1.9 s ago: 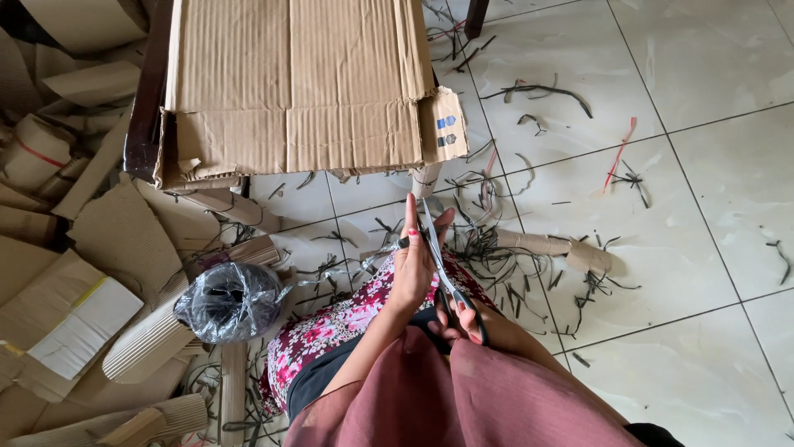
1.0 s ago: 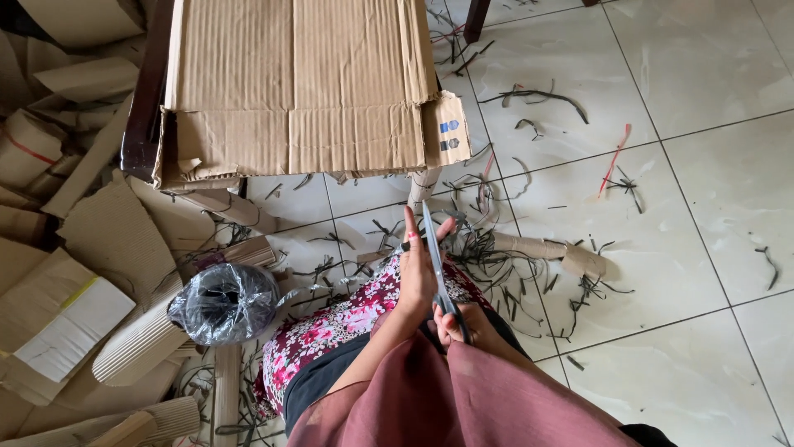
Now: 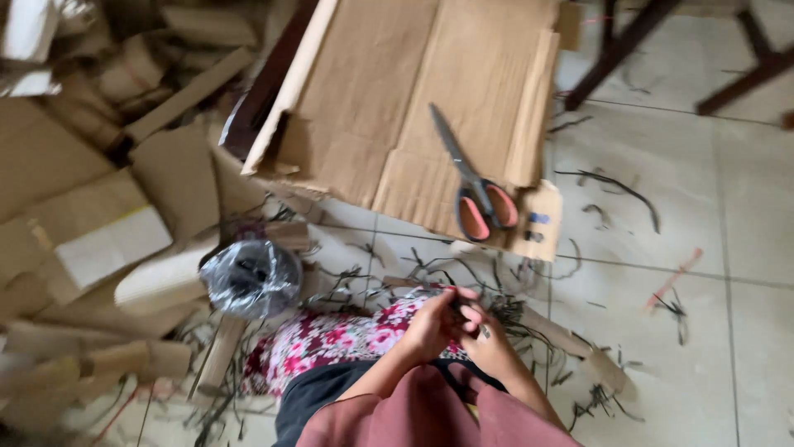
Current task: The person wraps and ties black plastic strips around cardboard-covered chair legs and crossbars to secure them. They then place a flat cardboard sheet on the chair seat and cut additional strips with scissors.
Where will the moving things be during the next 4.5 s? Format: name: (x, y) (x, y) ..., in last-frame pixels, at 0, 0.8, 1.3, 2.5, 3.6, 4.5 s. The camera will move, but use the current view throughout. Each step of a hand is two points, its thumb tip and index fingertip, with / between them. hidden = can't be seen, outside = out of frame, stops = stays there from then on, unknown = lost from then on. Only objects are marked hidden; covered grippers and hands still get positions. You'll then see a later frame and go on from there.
wrapped roll of black plastic string: (252, 278) (262, 271) (241, 206) stops
bunch of black plastic strips: (460, 307) (370, 300) (396, 287) (365, 321) (408, 335) (385, 321)
left hand: (453, 289)/(475, 298) (263, 289)/(264, 307) (286, 234)/(281, 245) (350, 332)/(369, 306) (346, 276)/(360, 291) (394, 314)/(404, 314)
right hand: (453, 326)/(447, 301) (361, 302)/(363, 296) (395, 290)/(384, 283) (354, 329)/(369, 320) (439, 357)/(479, 323) (399, 330)/(403, 329)

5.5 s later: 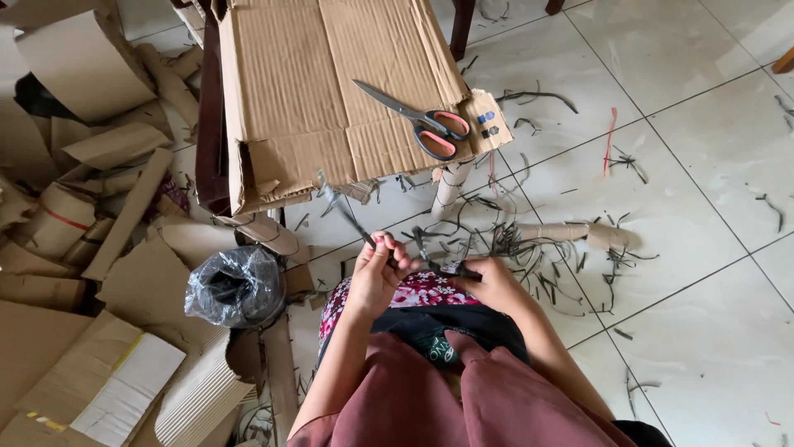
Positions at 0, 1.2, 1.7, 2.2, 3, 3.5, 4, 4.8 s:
bunch of black plastic strips: (422, 258) (435, 270) (503, 252) (427, 266) (450, 257) (440, 259) (499, 256) (515, 250)
left hand: (379, 238)/(391, 246) (404, 246)/(414, 260) (440, 302)/(420, 298) (385, 236)/(405, 231) (399, 249)/(407, 241) (398, 245)/(426, 252) (440, 301)/(420, 305) (406, 285)/(392, 272)
right hand: (444, 284)/(462, 287) (460, 297)/(466, 290) (513, 228)/(514, 250) (466, 275)/(478, 277) (480, 248)/(479, 269) (453, 287)/(457, 252) (508, 228)/(502, 243) (516, 215)/(514, 242)

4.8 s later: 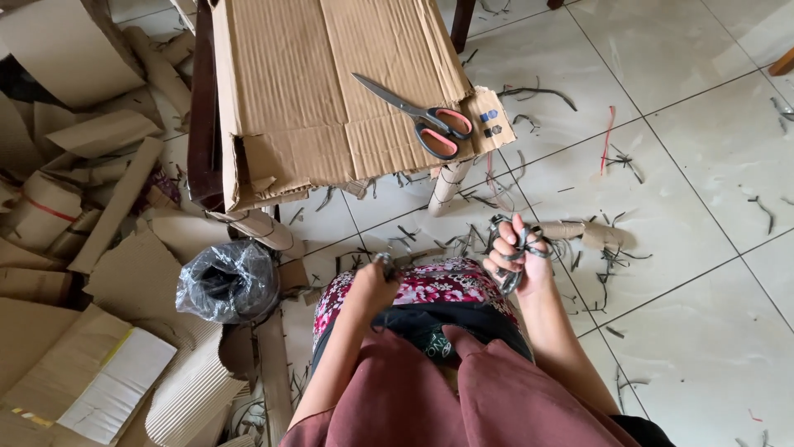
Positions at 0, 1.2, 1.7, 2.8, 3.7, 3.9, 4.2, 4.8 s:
scissors with black and orange handles: (414, 112) (414, 112) (414, 112) (414, 112) (414, 112) (414, 112) (419, 112) (438, 120)
bunch of black plastic strips: (515, 251) (421, 252) (412, 253) (442, 237) (428, 238) (417, 237) (399, 222) (403, 205)
left hand: (404, 284)/(390, 270) (445, 259)/(443, 256) (426, 249)/(427, 248) (451, 289)/(449, 242) (393, 240)/(377, 220) (396, 235)/(400, 230) (399, 226)/(401, 226) (389, 211)/(395, 214)
right hand: (517, 216)/(514, 243) (457, 269)/(450, 215) (485, 252)/(478, 262) (466, 225)/(461, 234) (463, 239)/(470, 234) (464, 210)/(471, 214) (442, 144)/(454, 121) (443, 159)/(466, 151)

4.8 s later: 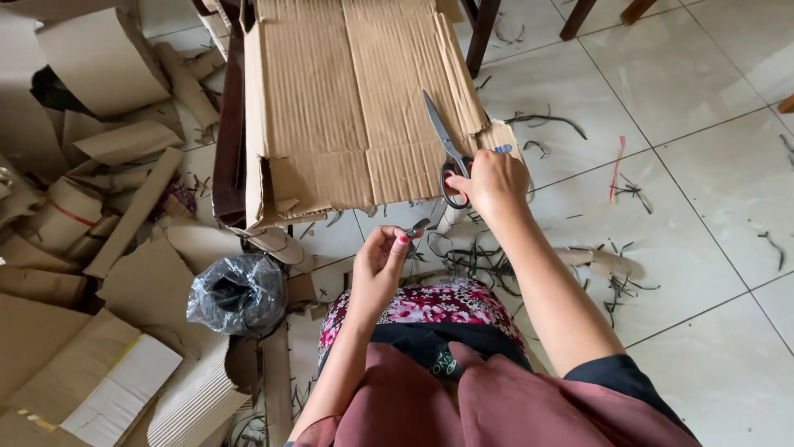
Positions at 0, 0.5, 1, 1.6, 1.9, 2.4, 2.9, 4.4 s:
scissors with black and orange handles: (452, 150) (498, 306) (468, 313) (451, 311) (445, 310) (445, 319) (465, 286) (437, 304)
bunch of black plastic strips: (416, 231) (420, 230) (403, 218) (413, 217) (416, 218) (426, 223) (380, 217) (374, 247)
left hand: (402, 236)/(407, 240) (414, 243)/(414, 245) (396, 219)/(399, 221) (411, 223)/(409, 224) (417, 228)/(414, 231) (433, 242)/(425, 245) (352, 235)/(367, 226) (346, 242)/(347, 248)
right hand: (454, 187)/(477, 179) (517, 348)/(497, 342) (482, 362)/(483, 336) (453, 351)/(458, 346) (450, 351)/(461, 346) (452, 355)/(465, 352) (476, 322)/(478, 319) (482, 336)/(455, 341)

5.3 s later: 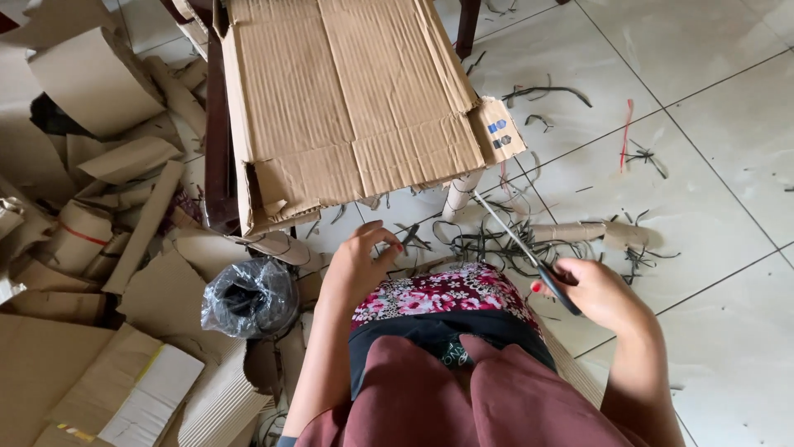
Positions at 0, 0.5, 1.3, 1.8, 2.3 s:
scissors with black and orange handles: (526, 251) (431, 128) stops
bunch of black plastic strips: (399, 240) (412, 222) (399, 230) (444, 221) (469, 244)
left hand: (394, 251)/(396, 246) (402, 241)/(411, 233) (376, 222)/(380, 223) (432, 277)/(437, 269) (462, 263)/(477, 239)
right hand: (533, 284)/(545, 295) (457, 150)/(459, 134) (476, 236)/(476, 253) (483, 197)/(493, 227) (488, 225)/(505, 253)

